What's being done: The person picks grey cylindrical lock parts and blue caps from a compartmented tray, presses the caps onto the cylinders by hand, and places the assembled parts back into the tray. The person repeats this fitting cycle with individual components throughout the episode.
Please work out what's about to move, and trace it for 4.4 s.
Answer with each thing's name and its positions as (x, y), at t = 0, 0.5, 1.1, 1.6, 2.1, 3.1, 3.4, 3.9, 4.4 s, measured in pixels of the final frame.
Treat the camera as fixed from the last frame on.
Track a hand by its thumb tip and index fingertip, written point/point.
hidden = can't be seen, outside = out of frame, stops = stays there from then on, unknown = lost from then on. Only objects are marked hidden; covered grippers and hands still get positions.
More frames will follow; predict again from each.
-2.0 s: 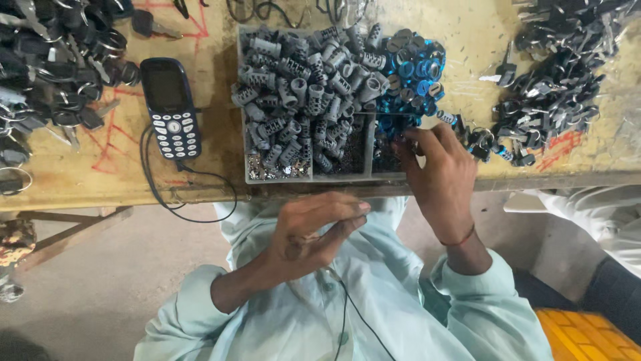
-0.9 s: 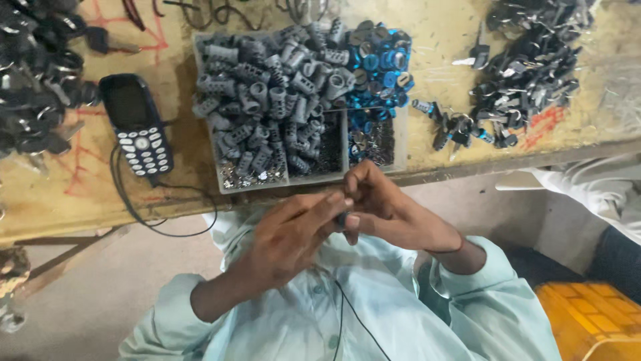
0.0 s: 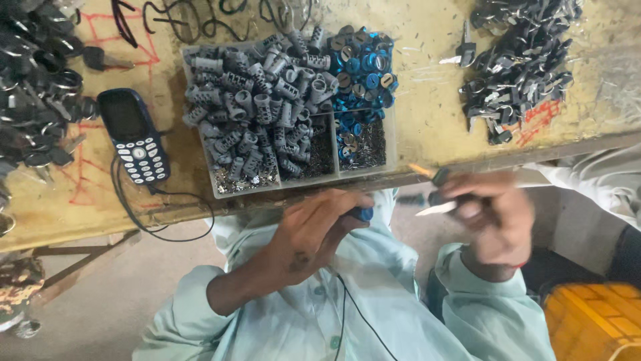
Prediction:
bunch of keys with lock cylinders: (453, 193) (400, 212) (409, 128) stops
grey lock cylinder: (354, 213) (337, 243) hidden hidden hidden hidden hidden hidden hidden
blue cap: (366, 214) (351, 245) hidden hidden hidden hidden hidden hidden hidden
left hand: (356, 224)/(360, 203) (351, 254)/(350, 232) (231, 223)/(236, 185) (228, 198)/(213, 199) (246, 201)/(238, 189) (286, 180)/(288, 170) (287, 175)/(288, 167) (283, 171)/(282, 158) (280, 183)/(275, 168)
right hand: (452, 193)/(456, 179) (380, 252)/(349, 220) (326, 168)/(322, 157) (296, 169)/(289, 161) (296, 174)/(300, 166) (318, 166)/(316, 165) (313, 167)/(309, 163) (310, 166)/(307, 163) (308, 179)/(312, 164)

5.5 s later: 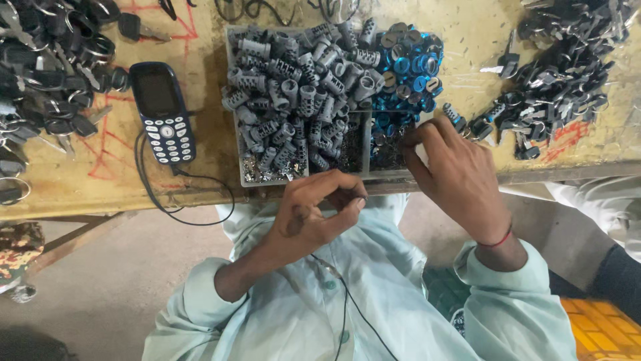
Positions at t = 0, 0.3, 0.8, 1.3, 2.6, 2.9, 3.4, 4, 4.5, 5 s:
grey lock cylinder: hidden hidden hidden hidden (350, 172) (358, 191) (351, 202) (347, 219) (355, 226) (354, 229)
blue cap: hidden hidden hidden hidden hidden hidden hidden hidden (389, 188) (380, 198)
left hand: (358, 203)/(359, 196) (357, 201)/(356, 193) (352, 205)/(359, 194) (341, 212)/(343, 198) (320, 224)/(323, 215) (329, 219)/(334, 215) (344, 213)/(342, 212) (349, 227)/(349, 212) (354, 238)/(354, 222) (355, 240)/(352, 245)
right hand: (410, 155)/(416, 144) (417, 154)/(424, 140) (373, 210)/(395, 190) (367, 208)/(361, 201) (352, 188)/(354, 167) (358, 206)/(354, 176) (384, 209)/(360, 198) (397, 153)/(399, 141) (392, 196)/(389, 165) (413, 153)/(412, 142)

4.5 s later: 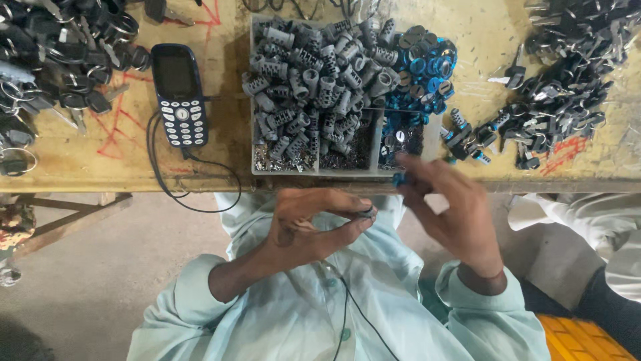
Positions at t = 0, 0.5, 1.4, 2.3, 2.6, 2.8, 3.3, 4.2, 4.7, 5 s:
grey lock cylinder: (367, 213) (366, 214) (366, 207) (355, 204) (356, 203) (357, 196) (360, 196) (363, 199) (359, 198) (364, 187)
blue cap: (399, 180) (390, 190) (373, 206) hidden hidden hidden hidden hidden hidden hidden
left hand: (364, 225)/(366, 208) (366, 226)/(364, 229) (367, 220)/(364, 196) (343, 209)/(347, 198) (346, 196)/(349, 193) (346, 192)/(346, 189) (350, 193)/(345, 193) (353, 196)/(348, 197) (353, 198)/(347, 195) (365, 213)/(360, 181)
right hand: (401, 189)/(401, 158) (423, 149)/(423, 138) (384, 213)/(374, 189) (365, 215)/(365, 195) (365, 213)/(361, 192) (365, 205)/(362, 183) (370, 201)/(365, 182) (374, 202)/(370, 183) (371, 202)/(367, 183) (377, 196)/(370, 174)

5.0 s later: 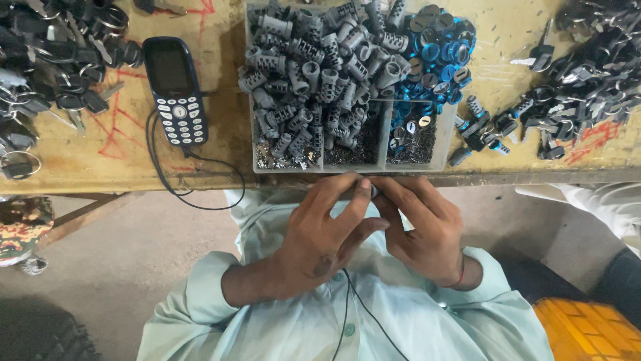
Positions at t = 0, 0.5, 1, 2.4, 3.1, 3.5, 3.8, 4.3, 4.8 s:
bunch of keys with lock cylinders: (484, 130) (484, 130) (484, 130) (499, 136) (470, 180) (446, 262) hidden hidden hidden
grey lock cylinder: (372, 191) (357, 194) (373, 202) (378, 205) (376, 209) hidden hidden hidden hidden
blue cap: hidden (394, 198) (381, 202) (390, 208) (385, 208) hidden hidden hidden hidden
left hand: (373, 218)/(366, 186) (353, 203)/(353, 186) (364, 213)/(366, 213) (374, 214)/(393, 194) (358, 220)/(382, 198) (361, 234)/(378, 213) (320, 214)/(331, 197) (279, 190)/(296, 167) (276, 181)/(287, 166)
right hand: (386, 199)/(378, 177) (389, 204)/(390, 183) (393, 205)/(388, 195) (530, 161)/(535, 141) (425, 219)/(415, 199) (474, 276)/(411, 275) outside (379, 164)/(375, 152) (390, 166)/(381, 152)

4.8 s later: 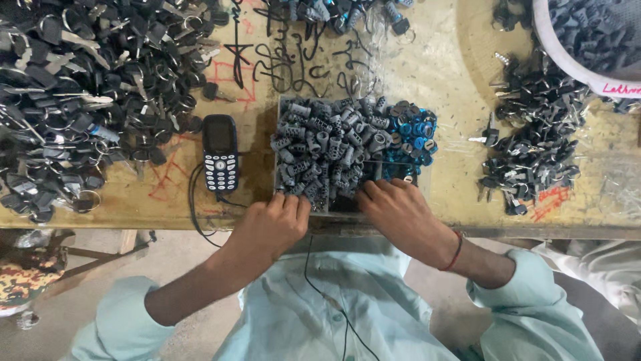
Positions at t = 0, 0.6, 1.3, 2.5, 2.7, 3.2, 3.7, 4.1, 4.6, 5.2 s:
left hand: (283, 223)/(292, 210) (309, 230)/(315, 212) (346, 215)/(349, 207) (356, 218)/(356, 210) (355, 219)/(356, 211) (354, 218)/(357, 214) (361, 224)/(362, 223) (367, 236)/(368, 231) (362, 218)/(365, 214) (359, 235)/(359, 227)
right hand: (377, 212)/(370, 201) (368, 207)/(369, 197) (370, 201)/(373, 193) (379, 219)/(375, 198) (382, 218)/(380, 198) (397, 207)/(402, 201) (413, 210)/(401, 180) (414, 198)/(417, 193) (377, 227)/(381, 216) (374, 235)/(369, 228)

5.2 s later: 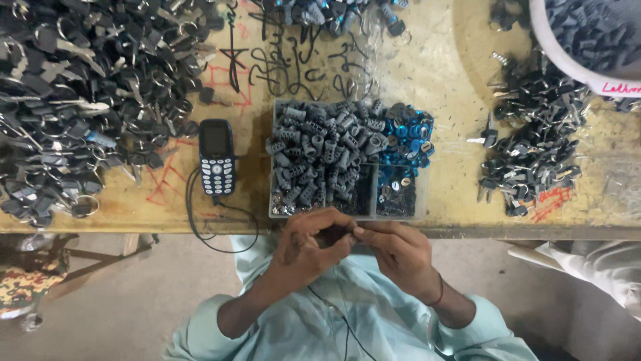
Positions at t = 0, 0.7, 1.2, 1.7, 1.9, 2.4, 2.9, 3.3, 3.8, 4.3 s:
grey lock cylinder: hidden hidden (371, 145) (365, 238) (361, 239) (359, 230) (363, 248) (366, 250) (365, 251) (366, 259)
left hand: (352, 239)/(352, 231) (354, 266)/(356, 264) (355, 264)/(356, 261) (352, 244)/(352, 242) (350, 246)/(345, 245) (355, 237)/(353, 225) (358, 254)/(359, 243) (363, 259)/(365, 240) (361, 264)/(364, 249) (364, 291)/(363, 276)
right hand: (369, 239)/(363, 232) (354, 197)/(358, 186) (372, 155)/(381, 139) (362, 247)/(370, 226) (370, 237)/(364, 225) (370, 239)/(366, 229) (411, 193)/(412, 187) (392, 259)/(383, 247) (378, 262)/(380, 246) (411, 203)/(416, 197)

